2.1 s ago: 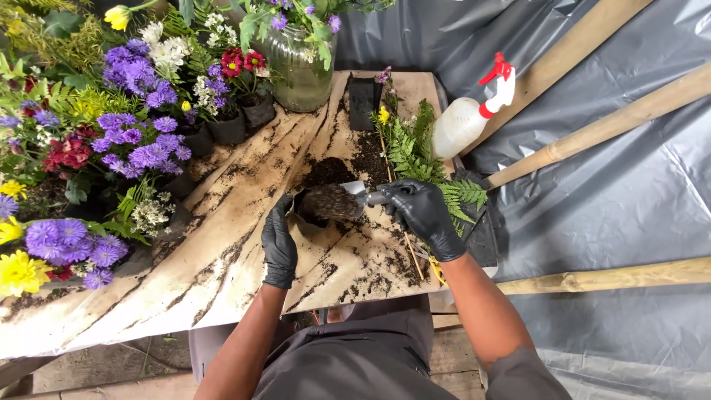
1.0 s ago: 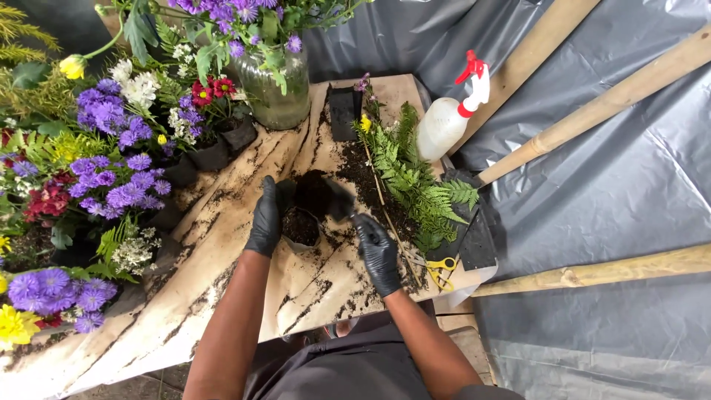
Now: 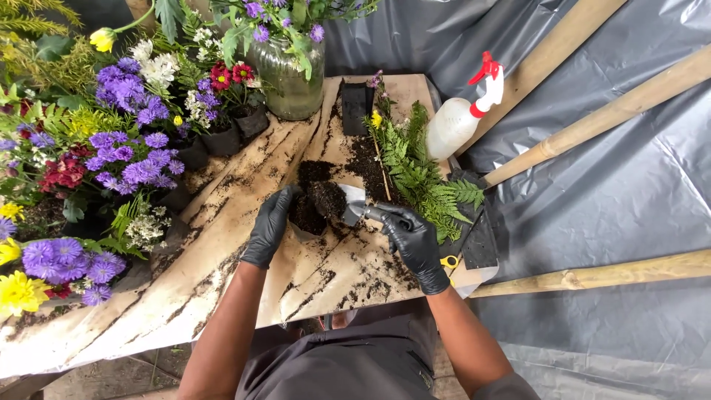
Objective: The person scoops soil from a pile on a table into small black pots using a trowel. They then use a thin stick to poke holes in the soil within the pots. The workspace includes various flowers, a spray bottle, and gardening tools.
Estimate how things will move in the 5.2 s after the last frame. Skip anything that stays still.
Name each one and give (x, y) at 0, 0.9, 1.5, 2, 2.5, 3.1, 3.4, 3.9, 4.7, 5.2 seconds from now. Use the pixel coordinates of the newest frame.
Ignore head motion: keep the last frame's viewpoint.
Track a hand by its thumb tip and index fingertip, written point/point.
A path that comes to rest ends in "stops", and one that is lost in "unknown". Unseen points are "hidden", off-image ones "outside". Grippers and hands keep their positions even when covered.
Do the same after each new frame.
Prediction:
thin wooden stick: (405, 244) (405, 244) (405, 244) (405, 244) (412, 239) (400, 243) (389, 246) (379, 247) (312, 242) (315, 238)
small black soil-filled pot: (308, 218) (310, 219) (315, 220) (320, 222) (321, 219) (321, 227) (327, 229) (325, 231) stops
left hand: (292, 182)/(302, 182) (307, 201)/(301, 193) (306, 207)/(298, 200) (305, 224)/(308, 210) (309, 227)/(306, 223) (307, 240)/(303, 231) (327, 251)/(318, 245) (318, 248)/(311, 245) (321, 246)/(310, 242) (328, 255)/(319, 248)
right hand: (384, 216)/(385, 206) (366, 221)/(369, 206) (328, 235)/(329, 229) (416, 239)/(419, 239) (421, 261)/(427, 259) (421, 250)/(420, 239) (418, 241)/(415, 234) (395, 241)/(390, 240) (327, 234)/(324, 227) (321, 234)/(322, 228)

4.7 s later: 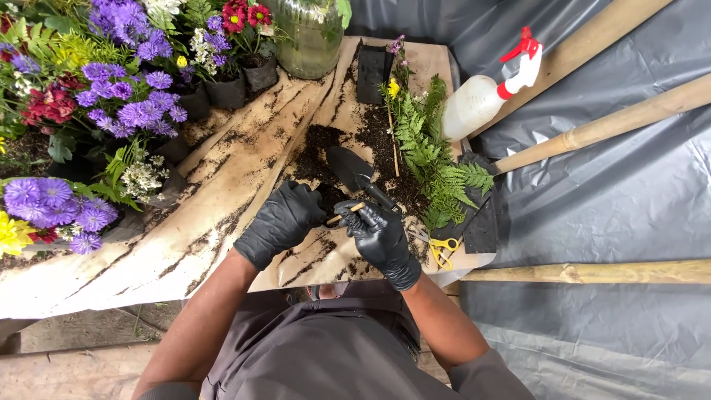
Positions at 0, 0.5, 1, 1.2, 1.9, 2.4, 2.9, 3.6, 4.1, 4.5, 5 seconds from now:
thin wooden stick: (345, 213) (341, 210) (381, 211) (369, 211) (358, 212) (350, 184) (346, 204) (342, 207) (323, 199) (328, 202) (361, 205)
left hand: (327, 217)/(315, 212) (334, 226)/(325, 219) (329, 211)/(331, 186) (339, 216)/(343, 178) (348, 205)/(343, 185) (315, 210)/(310, 191) (315, 191)/(308, 174) (312, 221)/(311, 213) (311, 220)/(305, 217) (316, 224)/(304, 221) (320, 222)/(316, 219)
right hand: (341, 205)/(340, 198) (334, 205)/(334, 199) (393, 209)/(394, 203) (377, 211)/(375, 203) (346, 213)/(346, 209) (346, 191)/(347, 179) (348, 199)/(348, 195) (353, 207)/(350, 197) (321, 205)/(322, 199) (322, 201)/(321, 194) (370, 206)/(367, 201)

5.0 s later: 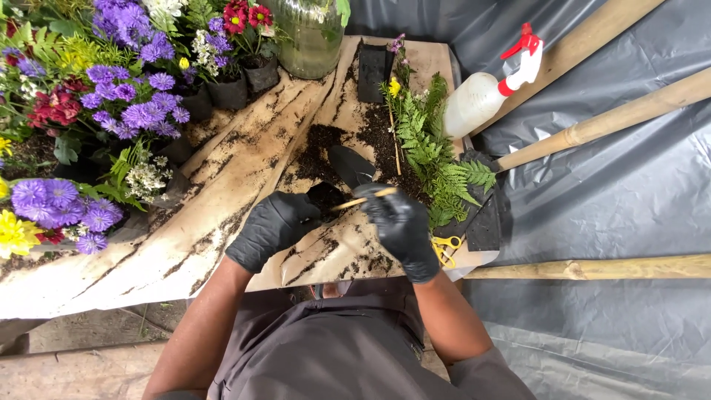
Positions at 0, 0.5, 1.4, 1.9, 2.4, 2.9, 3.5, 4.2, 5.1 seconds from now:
small black hand trowel: (357, 172) (357, 172) (357, 172) (364, 173) (377, 129) (353, 154) (347, 175) (382, 182) (369, 192)
thin wooden stick: (362, 200) (451, 203) (445, 185) stops
left hand: (322, 218)/(318, 216) (330, 201)/(329, 172) (304, 164)/(307, 158) (309, 158)/(313, 148) (305, 151)/(311, 139) (303, 144)/(308, 130) (315, 130)/(319, 117) (293, 163)/(307, 151) (312, 177)/(319, 169)
right hand: (371, 202)/(369, 197) (411, 224)/(411, 214) (420, 245)/(414, 234) (379, 199)/(382, 185) (390, 155)/(399, 146) (370, 180)/(369, 173) (362, 174)/(367, 166) (420, 181)/(426, 168) (405, 197)/(414, 176)

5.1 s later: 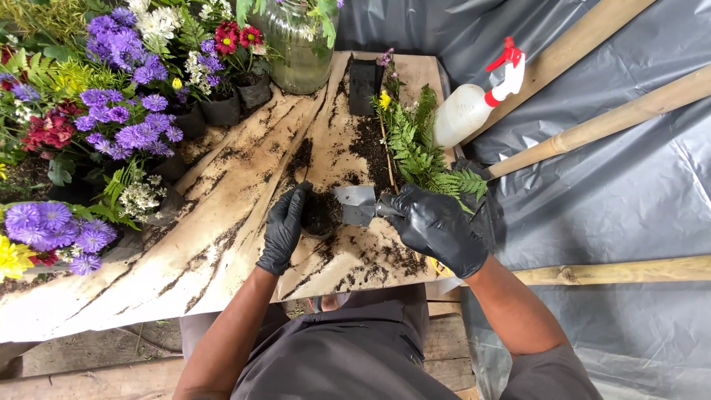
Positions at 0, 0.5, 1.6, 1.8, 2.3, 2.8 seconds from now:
small black hand trowel: (361, 206) (365, 213) (349, 188) stops
left hand: (305, 191)/(312, 183) (311, 192)/(315, 185) (309, 209)/(303, 205) (306, 208)/(299, 206) (310, 203)/(316, 193) (296, 201)/(299, 190)
right hand: (397, 209)/(405, 188) (398, 217)/(405, 194) (335, 234)/(331, 222) (339, 233)/(337, 224) (315, 243)/(339, 187) (313, 245)/(328, 189)

